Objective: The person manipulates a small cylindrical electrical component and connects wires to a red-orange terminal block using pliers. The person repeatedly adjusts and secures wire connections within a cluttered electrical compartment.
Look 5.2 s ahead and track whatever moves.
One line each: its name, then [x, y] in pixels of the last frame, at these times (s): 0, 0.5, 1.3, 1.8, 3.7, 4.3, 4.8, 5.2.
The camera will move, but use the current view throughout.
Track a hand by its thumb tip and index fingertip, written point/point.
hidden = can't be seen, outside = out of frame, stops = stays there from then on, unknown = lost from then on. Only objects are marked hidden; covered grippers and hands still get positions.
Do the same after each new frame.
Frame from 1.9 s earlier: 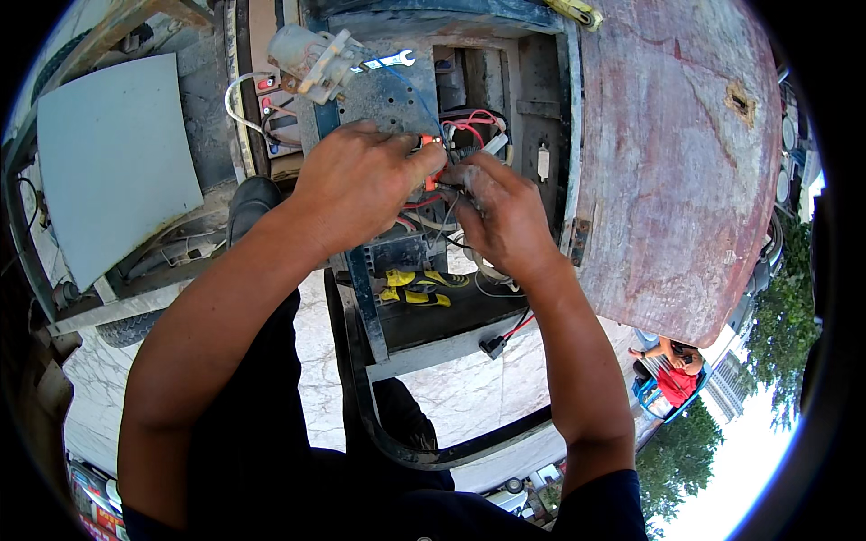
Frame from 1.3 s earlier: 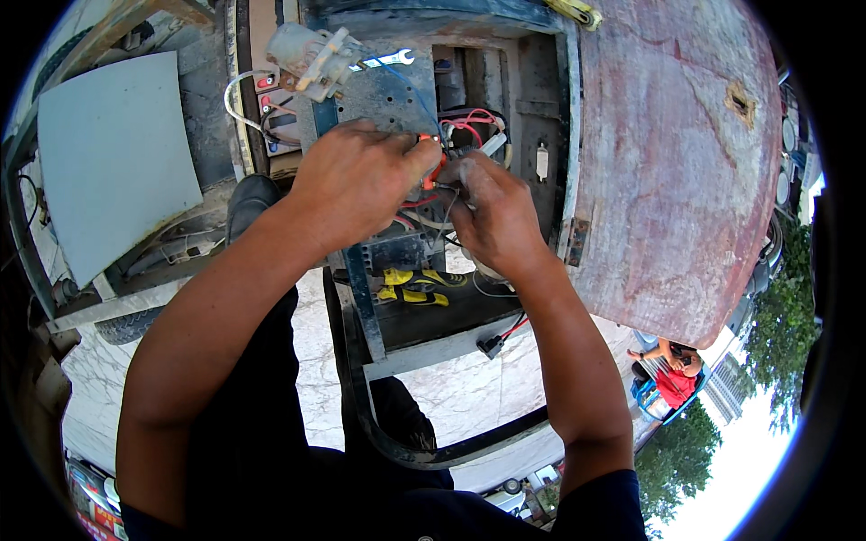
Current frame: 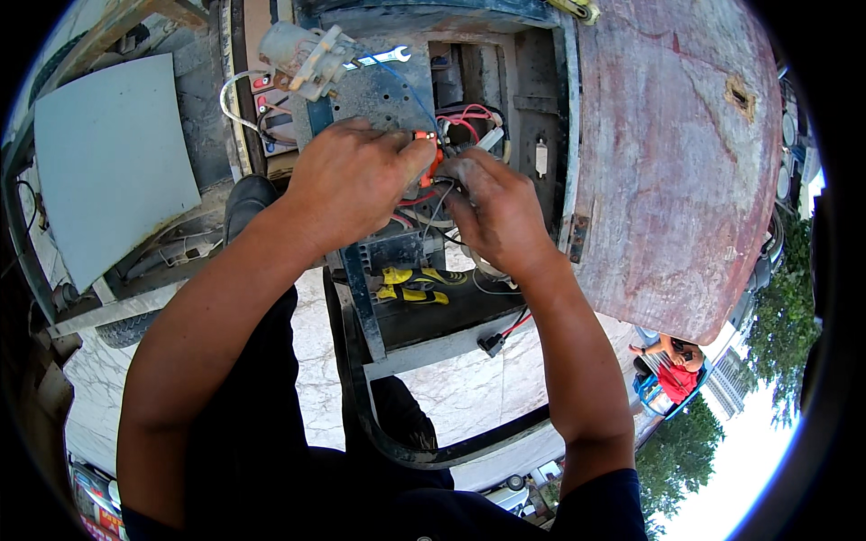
left hand: [394, 182]/[406, 158] [392, 188]/[409, 157] [393, 188]/[420, 164] [384, 190]/[419, 172] [383, 186]/[410, 161] [384, 186]/[413, 150] [384, 188]/[408, 154] [376, 189]/[414, 144]
right hand: [447, 198]/[450, 175] [450, 202]/[453, 170] [445, 198]/[449, 195] [442, 196]/[442, 193] [441, 198]/[443, 188] [440, 192]/[436, 182] stops

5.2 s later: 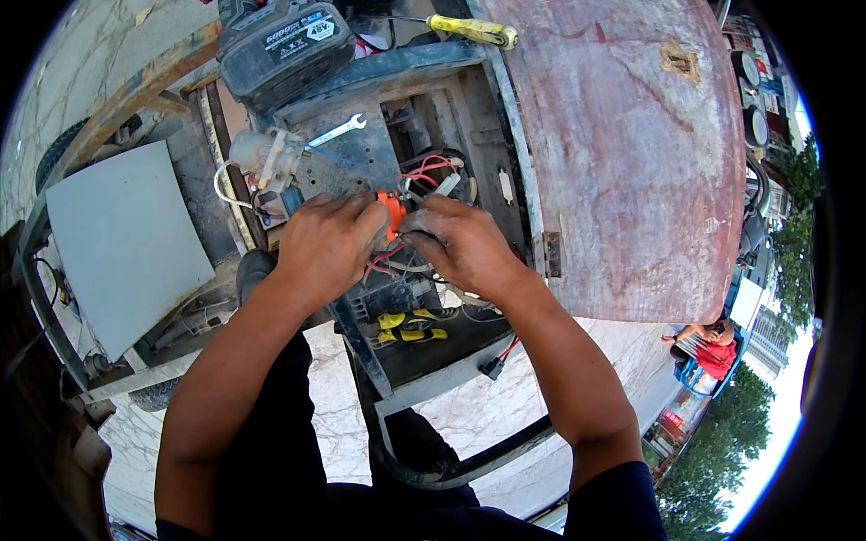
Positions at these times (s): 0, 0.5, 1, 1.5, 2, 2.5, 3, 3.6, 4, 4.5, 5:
yellow and black pliers: [395, 329] [395, 329] [395, 329] [395, 329] [395, 329] [395, 329] [395, 329] [395, 329] [386, 334] [498, 320] [463, 292]
left hand: [358, 248]/[380, 204] [355, 249]/[380, 204] [359, 247]/[382, 206] [359, 248]/[382, 212] [359, 251]/[382, 215] [356, 249]/[382, 214] [352, 246]/[379, 207] [366, 230]/[381, 198] [361, 225]/[378, 199] [360, 226]/[379, 200] [366, 234]/[386, 210]
right hand: [419, 245]/[409, 229] [419, 247]/[407, 227] [417, 247]/[405, 230] [419, 250]/[405, 231] [418, 253]/[405, 230] [419, 250]/[410, 229] [415, 247]/[413, 227] [421, 320]/[418, 307] [421, 339]/[418, 329] [509, 357]/[480, 336] [479, 336]/[462, 330]

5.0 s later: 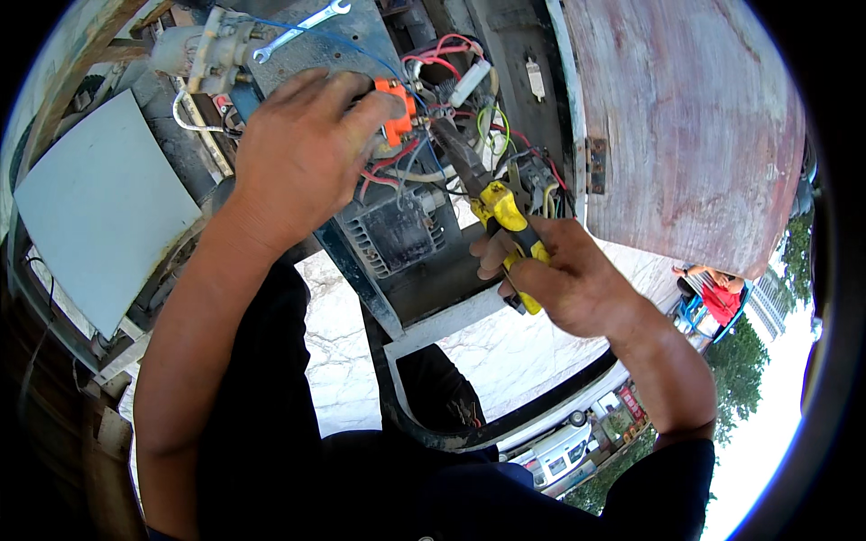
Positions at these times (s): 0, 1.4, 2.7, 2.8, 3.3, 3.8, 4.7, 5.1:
cylindrical relay with orange terminal block: [392, 111] [387, 105] [383, 108] [382, 107] [389, 110] [399, 108] [415, 99] [420, 104]
yellow and black pliers: [495, 211] [477, 214] [491, 222] [489, 220] [472, 217] [462, 216] [448, 221] [438, 205]
left hand: [358, 137]/[383, 103] [346, 134]/[381, 102] [349, 138]/[375, 105] [350, 138]/[376, 104] [361, 141]/[382, 109] [370, 153]/[394, 118] [396, 148]/[402, 131] [394, 150]/[409, 128]
right hand: [512, 267]/[489, 257] [497, 271]/[484, 265] [488, 283]/[471, 270] [488, 281]/[473, 268] [495, 279]/[477, 263] [504, 280]/[480, 252] [521, 279]/[499, 266] [558, 252]/[526, 262]

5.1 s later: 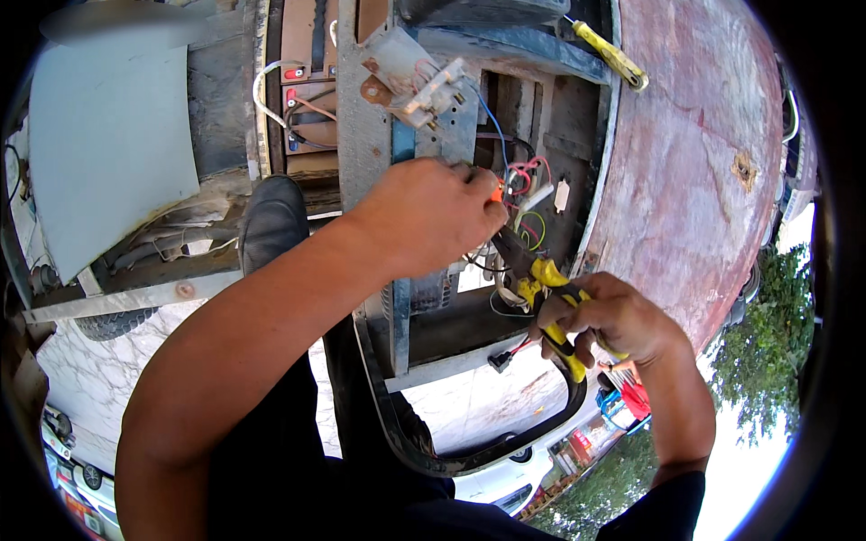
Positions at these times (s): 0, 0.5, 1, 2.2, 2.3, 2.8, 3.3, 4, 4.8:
cylindrical relay with orange terminal block: [495, 193] [476, 185] [474, 186] [475, 186] [472, 184] stops
yellow and black pliers: [539, 284] [504, 288] [503, 287] [530, 281] [519, 285] [499, 283] stops
left hand: [461, 220]/[478, 207] [439, 206]/[468, 197] [427, 208]/[467, 192] [427, 206]/[469, 191] [425, 206]/[469, 192] [429, 199]/[493, 188] [424, 198]/[480, 188] [424, 198]/[472, 188] [421, 197]/[470, 188]
right hand: [569, 326]/[539, 330] [510, 338]/[492, 320] [506, 338]/[488, 323] [535, 325]/[516, 322] [522, 329]/[504, 323] [504, 335]/[488, 322] [504, 337]/[486, 326] [507, 338]/[492, 323] [506, 338]/[493, 329]

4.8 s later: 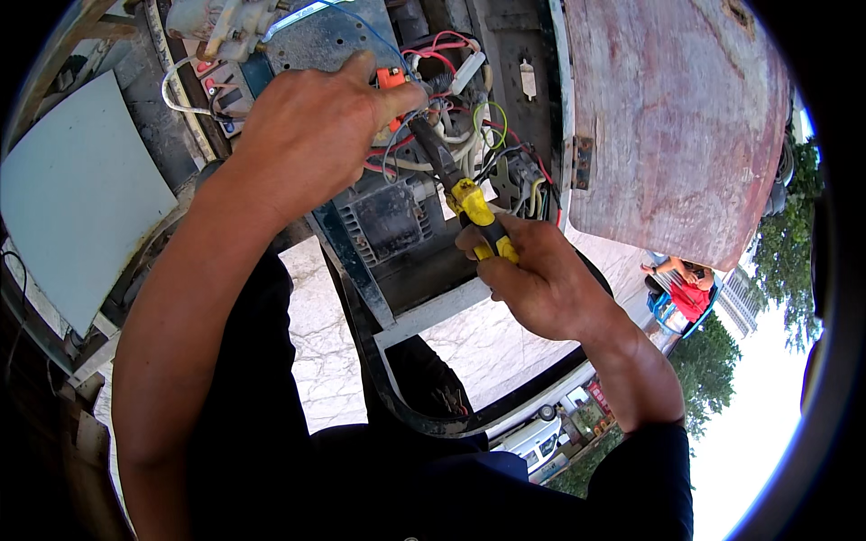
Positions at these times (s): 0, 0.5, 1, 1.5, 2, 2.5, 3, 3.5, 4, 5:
yellow and black pliers: [470, 203] [468, 204] [479, 192] [478, 196] [488, 182] [517, 182] [503, 145] [484, 132] stops
left hand: [345, 128]/[396, 100] [347, 128]/[396, 98] [354, 123]/[398, 99] [355, 126]/[401, 103] [355, 131]/[405, 104] [353, 130]/[398, 103] [343, 134]/[383, 107] [337, 133]/[374, 109] [332, 135]/[372, 109] [335, 126]/[385, 106]
right hand: [488, 265]/[475, 255] [487, 266]/[471, 256] [492, 244]/[487, 251] [485, 243]/[490, 260] [522, 225]/[511, 236] [555, 247]/[544, 242] [545, 160]/[541, 143] [529, 147]/[527, 129] stops

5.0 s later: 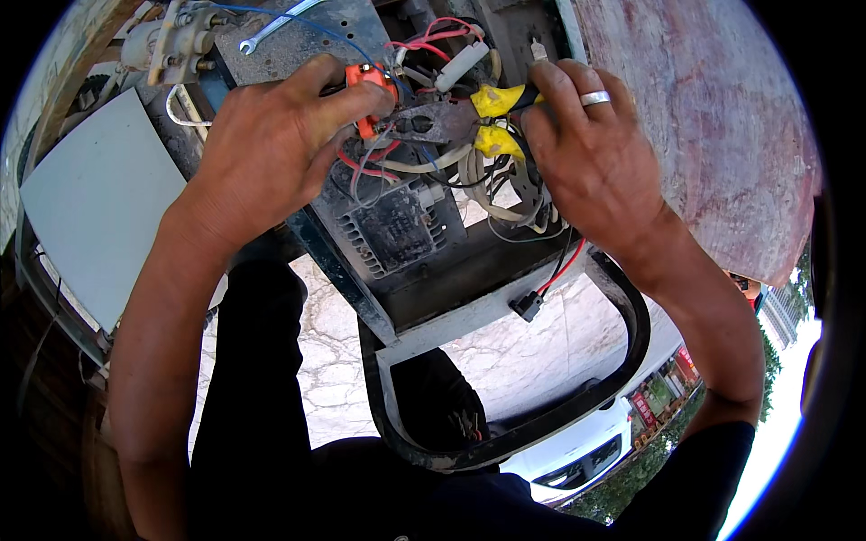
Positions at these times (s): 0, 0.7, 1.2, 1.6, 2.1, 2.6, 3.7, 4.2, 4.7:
left hand: [320, 132]/[367, 104] [324, 127]/[368, 98] [325, 124]/[364, 94] [324, 123]/[358, 90] [314, 125]/[370, 90] [321, 123]/[364, 97] [325, 126]/[386, 99] [313, 129]/[377, 101] [311, 134]/[367, 98]
right hand: [543, 132]/[545, 115] [547, 134]/[540, 111] [551, 127]/[545, 104] [549, 118]/[544, 100] [547, 131]/[550, 106] [549, 122]/[542, 97] [565, 146]/[537, 116] [563, 135]/[539, 106] [540, 116]/[536, 95]

